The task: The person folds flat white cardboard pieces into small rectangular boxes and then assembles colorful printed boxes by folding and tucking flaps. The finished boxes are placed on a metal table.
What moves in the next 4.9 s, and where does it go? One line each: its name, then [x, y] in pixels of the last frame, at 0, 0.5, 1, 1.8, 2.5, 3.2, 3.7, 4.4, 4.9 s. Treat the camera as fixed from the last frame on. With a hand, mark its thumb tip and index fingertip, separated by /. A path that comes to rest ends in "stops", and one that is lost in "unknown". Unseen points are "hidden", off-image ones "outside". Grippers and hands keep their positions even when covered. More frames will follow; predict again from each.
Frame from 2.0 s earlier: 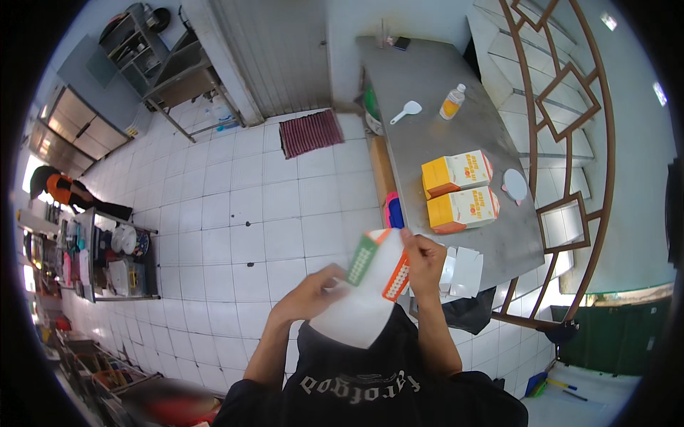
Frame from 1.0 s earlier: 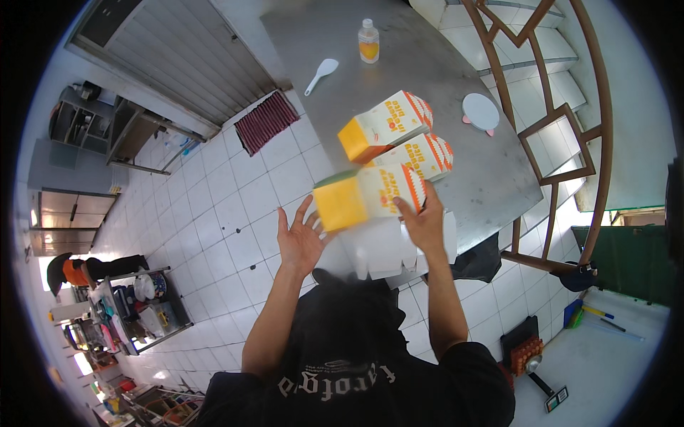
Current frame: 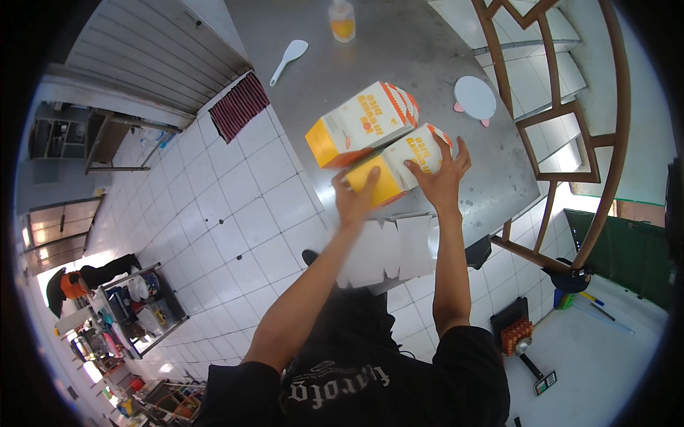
printed yellow and white cardboard box: [395, 168] [381, 178] [383, 176] [385, 169] [377, 182] stops
left hand: [373, 170]/[345, 174] [381, 180]/[335, 180] [386, 178]/[344, 179] [382, 174]/[344, 173] unknown
right hand: [421, 160]/[441, 138] [402, 163]/[420, 142] [395, 159]/[423, 144] [400, 159]/[423, 141] [362, 204]/[376, 176] [372, 198]/[385, 169] [372, 198]/[384, 169] unknown

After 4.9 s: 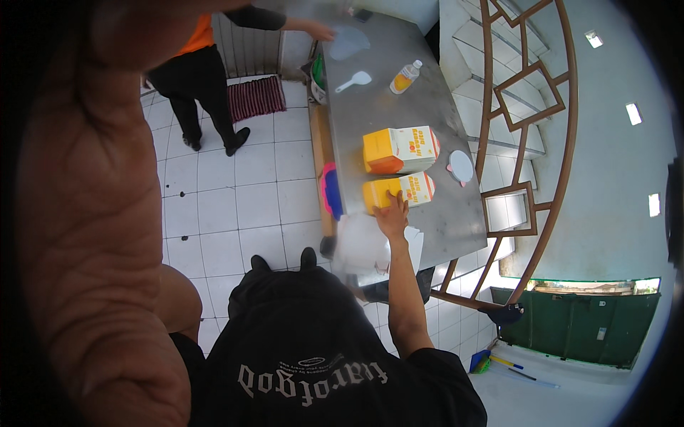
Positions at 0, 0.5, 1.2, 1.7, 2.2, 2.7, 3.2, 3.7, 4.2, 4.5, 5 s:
left hand: [78, 325]/[83, 103] [79, 338]/[76, 92] [244, 192]/[252, 169] [323, 197]/[334, 174] [311, 191]/[317, 166] [313, 209]/[321, 185] [292, 249]/[292, 221] [291, 265]/[283, 239] [294, 270]/[286, 245] stops

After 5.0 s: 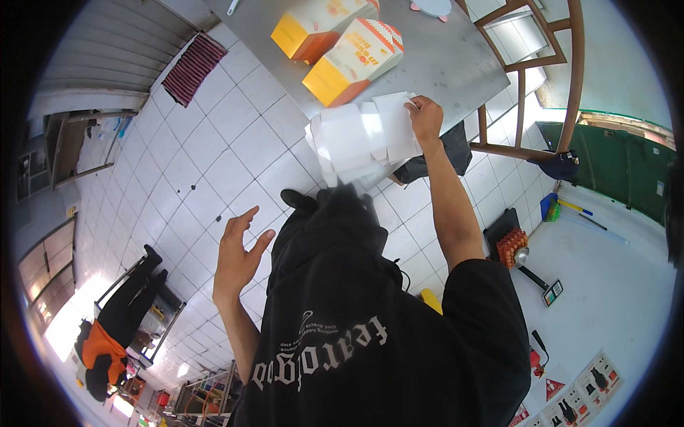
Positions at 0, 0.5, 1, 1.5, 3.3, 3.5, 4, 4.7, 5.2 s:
printed yellow and white cardboard box: [364, 131] [363, 133] [361, 134] [367, 136] [379, 156] [362, 159] [217, 205] [156, 251] [157, 248]
left hand: [272, 233]/[256, 209] [274, 233]/[256, 210] [280, 229]/[263, 205] [280, 231]/[264, 206] [279, 228]/[265, 205] [300, 213]/[280, 179] [213, 229]/[200, 211] [189, 272]/[165, 265] [180, 293]/[160, 286]
right hand: [409, 106]/[411, 101] [400, 115]/[394, 90] [395, 115]/[392, 96] [400, 114]/[399, 94] [419, 144]/[420, 133] [411, 148]/[411, 136] [315, 249]/[317, 209] [192, 243]/[186, 233] [193, 272]/[170, 258]

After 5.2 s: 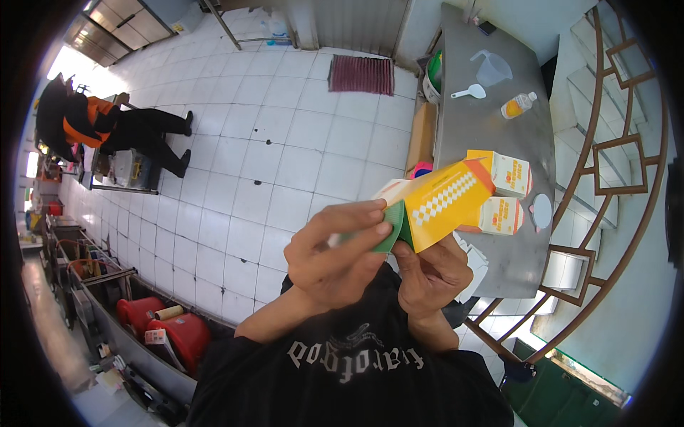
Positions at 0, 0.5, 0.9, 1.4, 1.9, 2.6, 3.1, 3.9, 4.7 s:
printed yellow and white cardboard box: [408, 208] [431, 209] [394, 202] [356, 201] [329, 212] [322, 205] [368, 228] [311, 218] [290, 217]
left hand: [387, 248]/[388, 229] [397, 260]/[404, 245] [384, 241]/[373, 233] [303, 210]/[285, 221] [334, 239]/[333, 215] [333, 236]/[330, 213] [300, 239]/[354, 219] [329, 225]/[309, 191] [347, 266]/[328, 220]
right hand: [388, 243]/[400, 222] [405, 259]/[412, 232] [383, 248]/[385, 226] [397, 208]/[404, 193] [366, 253]/[368, 233] [339, 234]/[339, 217] [438, 200]/[462, 181] [359, 221]/[361, 212] [329, 232]/[337, 214]

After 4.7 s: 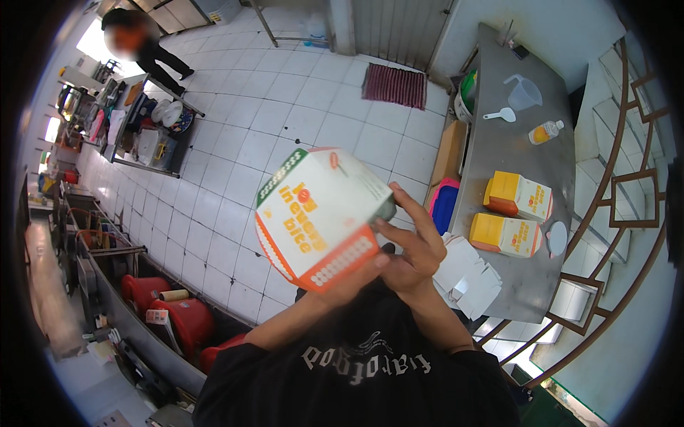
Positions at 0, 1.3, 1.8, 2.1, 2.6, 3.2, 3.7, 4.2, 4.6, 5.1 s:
printed yellow and white cardboard box: [329, 213] [428, 250] [434, 235] [437, 239] [417, 216] [399, 213] [417, 226] [422, 227] [412, 232] [380, 229]
left hand: [378, 267]/[364, 222] [378, 228]/[380, 221] [391, 249]/[393, 235] [396, 254]/[401, 241] [383, 254]/[382, 237] [369, 232]/[383, 218] [390, 250]/[393, 231] [398, 250]/[401, 229] [395, 244]/[399, 227] [330, 216]/[314, 208]
right hand: [368, 233]/[378, 216] [407, 236]/[418, 211] [424, 246]/[438, 209] [426, 244]/[438, 206] [392, 232]/[394, 200] [414, 231]/[416, 213] [393, 245]/[400, 225] [396, 239]/[406, 226] [391, 242]/[398, 228] [445, 215]/[460, 202]

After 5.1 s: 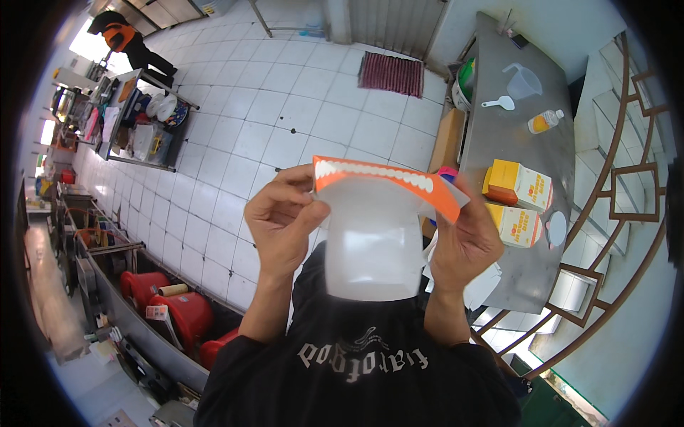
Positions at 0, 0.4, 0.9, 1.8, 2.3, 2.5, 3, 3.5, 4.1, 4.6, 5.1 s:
printed yellow and white cardboard box: [376, 219] [359, 214] [347, 228] [358, 248] [357, 264] [386, 252] [417, 241] [495, 225] [495, 225] [505, 221] [500, 217]
left hand: [324, 206]/[307, 198] [380, 228]/[372, 207] [376, 235]/[366, 220] [317, 202]/[328, 191] [371, 220]/[355, 228] [373, 248]/[372, 236] [421, 221]/[419, 208] [469, 206]/[457, 201] [476, 243]/[490, 221] [485, 239]/[496, 223] [462, 264]/[476, 259]
right hand: [444, 204]/[460, 190] [404, 229]/[409, 214] [384, 238]/[386, 221] [383, 219]/[393, 211] [400, 216]/[404, 225] [446, 218]/[441, 226] [447, 240]/[442, 229] [513, 240]/[524, 231] [500, 228]/[514, 220] [507, 253]/[522, 255] [456, 290]/[469, 297]

